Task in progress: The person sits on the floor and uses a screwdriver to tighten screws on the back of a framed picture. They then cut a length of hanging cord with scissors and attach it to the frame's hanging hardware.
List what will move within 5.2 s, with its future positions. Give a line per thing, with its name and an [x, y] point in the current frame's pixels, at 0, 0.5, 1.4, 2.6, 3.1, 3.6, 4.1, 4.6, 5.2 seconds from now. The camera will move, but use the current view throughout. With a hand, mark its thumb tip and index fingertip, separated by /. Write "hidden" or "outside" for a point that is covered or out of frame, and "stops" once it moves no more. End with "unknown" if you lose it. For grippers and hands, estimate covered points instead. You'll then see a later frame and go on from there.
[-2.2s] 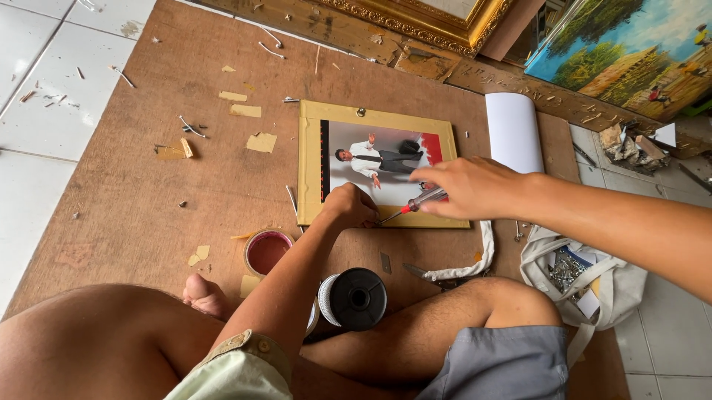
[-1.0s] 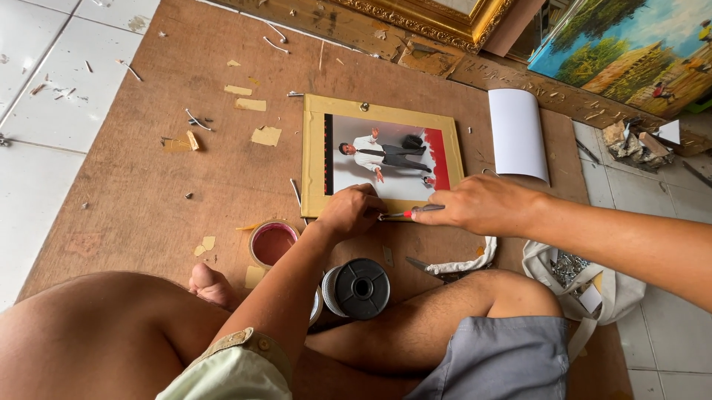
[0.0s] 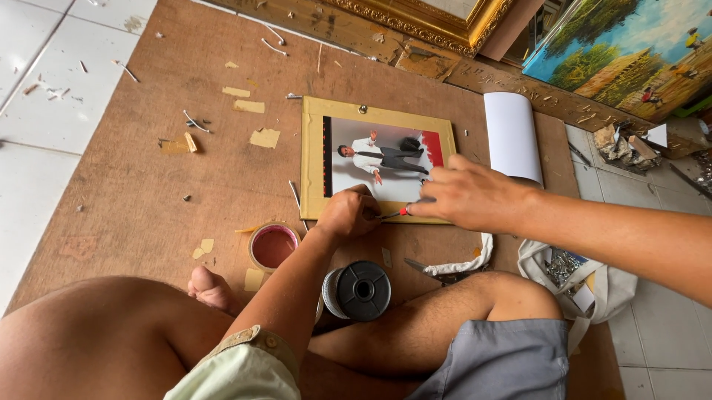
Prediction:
right hand: [432, 208]/[413, 209] [434, 205]/[410, 206] [414, 191]/[409, 186] [413, 203]/[407, 202] [415, 198]/[401, 194] [429, 208]/[412, 212] [435, 189]/[415, 200] [426, 208]/[407, 171] [428, 208]/[394, 176]

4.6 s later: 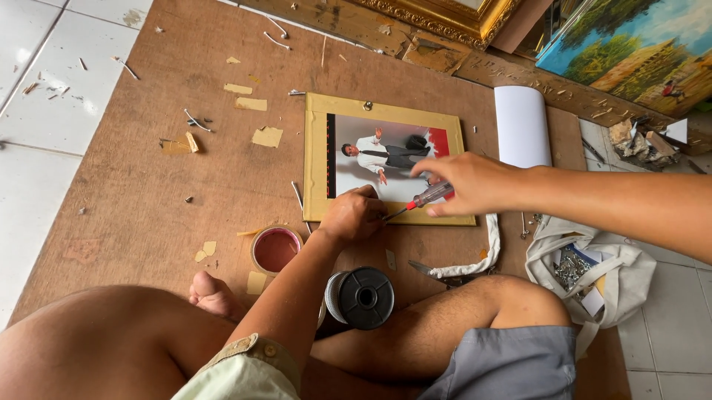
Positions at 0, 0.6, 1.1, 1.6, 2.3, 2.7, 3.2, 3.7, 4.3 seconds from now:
red-handled screwdriver: [415, 204] [413, 203] [417, 208] [417, 208] [410, 204] [416, 207] [418, 208] [425, 219] hidden
left hand: [381, 224]/[383, 215] [381, 224]/[384, 215] [382, 225]/[385, 216] [382, 225]/[383, 215] [383, 225]/[381, 215] [382, 227]/[381, 216] [386, 226]/[383, 213] [383, 228]/[382, 213] [323, 289]/[326, 273]
right hand: [433, 212]/[413, 172] [434, 211]/[400, 178] [429, 210]/[423, 181] [427, 193]/[433, 185] [439, 198]/[411, 199] [430, 197]/[427, 187] [429, 199]/[425, 186] [443, 220]/[439, 212] [415, 254]/[416, 238]

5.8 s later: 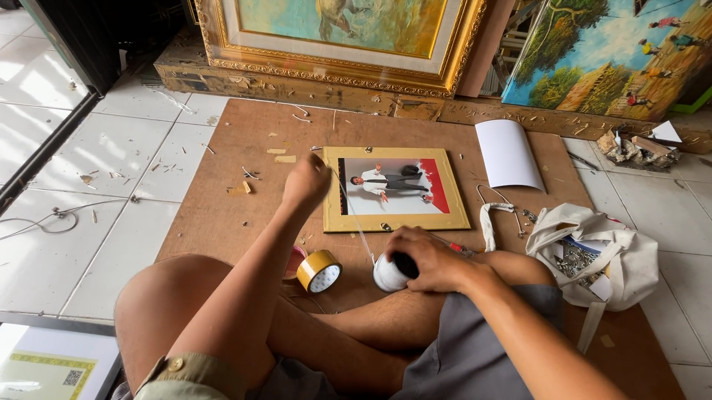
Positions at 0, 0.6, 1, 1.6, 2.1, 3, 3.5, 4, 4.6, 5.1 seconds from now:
black spool of white cord: [395, 271] [386, 240] stops
length of white cord: [356, 217] [365, 167] [387, 145] [439, 178] [504, 190] [379, 206] [385, 197] [417, 176] [448, 180] [409, 166]
black-handled scissors: [435, 267] [435, 267] [435, 267] [435, 267] [435, 267] [460, 227] [482, 192] [443, 138] [568, 115] [491, 152]
left hand: [328, 168]/[323, 168] [337, 95]/[337, 91] [347, 95]/[345, 59] [447, 185]/[444, 202] [410, 201]/[413, 207] [379, 178]/[388, 176] [389, 152]/[396, 144] [465, 109]/[460, 112] [567, 81]/[538, 110] [446, 101]/[453, 99]
right hand: [409, 282]/[389, 260] [387, 228]/[382, 236] [407, 193]/[401, 195] [456, 162]/[446, 169] [620, 169]/[608, 180] [425, 254]/[421, 250] [491, 161]/[485, 151] [480, 86]/[482, 69] [556, 154]/[570, 136] [521, 160]/[477, 169]

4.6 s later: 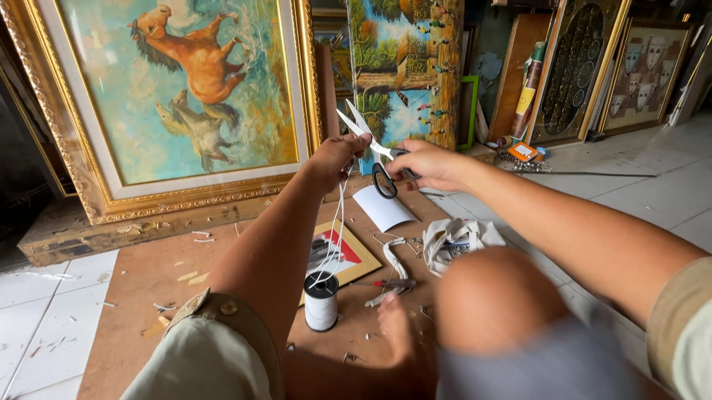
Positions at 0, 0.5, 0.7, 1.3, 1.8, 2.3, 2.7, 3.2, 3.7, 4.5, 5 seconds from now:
black spool of white cord: [320, 301] [320, 301] [320, 301] [320, 301] [320, 301] [320, 301] [320, 301] [320, 301] [335, 326] hidden hidden
length of white cord: [339, 217] [312, 226] [290, 230] [267, 246] [282, 252] [303, 280] [298, 284] [298, 258] [308, 281] [328, 250] [321, 305]
black-handled scissors: [378, 150] [353, 183] [348, 199] [284, 200] [311, 196] [334, 207] [332, 213] [388, 251] [385, 251] [379, 250] [379, 250]
left hand: [370, 135]/[365, 154] [316, 172]/[321, 171] [274, 189]/[279, 180] [275, 205]/[264, 205] [302, 195]/[301, 212] [324, 212]/[318, 224] [323, 223]/[319, 230] [282, 258]/[281, 263] [330, 302]/[333, 309] [298, 258]/[294, 249] [312, 298]/[313, 293]
right hand: [384, 171]/[387, 161] [373, 185]/[351, 199] [344, 220]/[334, 217] [296, 209]/[274, 231] [316, 207]/[303, 226] [342, 217]/[323, 235] [329, 224]/[331, 241] [383, 264]/[397, 261] [361, 260]/[361, 262] [355, 215]/[355, 218] [325, 278]/[323, 276]

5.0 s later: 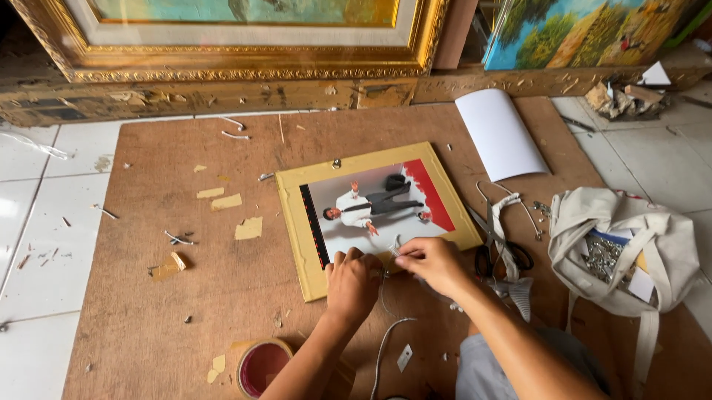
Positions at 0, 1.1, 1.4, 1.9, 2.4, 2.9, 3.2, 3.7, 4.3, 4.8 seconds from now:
framed portrait photo: [375, 214] [375, 214] [375, 214] [375, 214] [375, 218] [374, 245] [381, 237] stops
length of white cord: [385, 289] [386, 289] [387, 281] [393, 254] [418, 212] [379, 244] [351, 281] [347, 277] [343, 277] [344, 253]
left hand: [375, 282]/[378, 273] [376, 281]/[372, 265] [374, 269]/[378, 271] [389, 232]/[386, 231] [364, 226]/[360, 210] [337, 239]/[338, 233] [317, 202]/[319, 207] [324, 198]/[322, 199] [317, 192]/[320, 188] [323, 165]/[327, 162]
right hand: [400, 262]/[398, 254] [390, 275]/[391, 273] [389, 275]/[401, 275] [400, 241]/[387, 211] [490, 108]/[472, 109] [375, 148]/[377, 141] [345, 200]/[346, 200] [330, 204]/[338, 209] [331, 197]/[337, 203] [324, 172]/[323, 173]

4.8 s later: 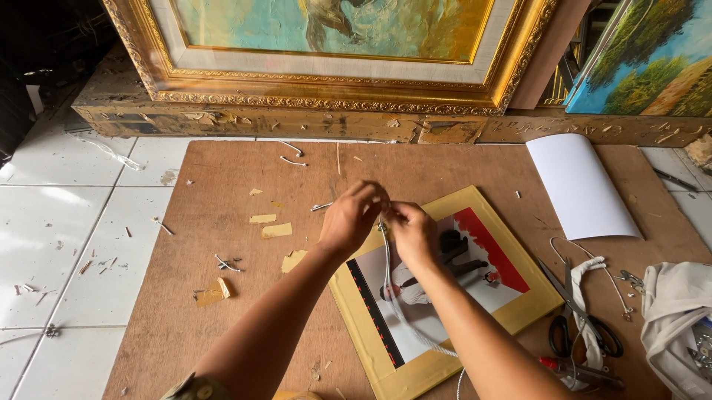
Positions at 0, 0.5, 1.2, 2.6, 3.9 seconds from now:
length of white cord: [395, 300] [424, 297] [421, 297] [418, 290] [422, 300]
left hand: [383, 203]/[388, 199] [378, 225]/[370, 216] [374, 229]/[379, 224] [374, 215]/[365, 203] [365, 194]/[344, 195]
right hand: [383, 210]/[382, 209] [397, 226]/[407, 219] [385, 238]/[389, 244] [392, 228]/[391, 225] [389, 240]/[391, 254]

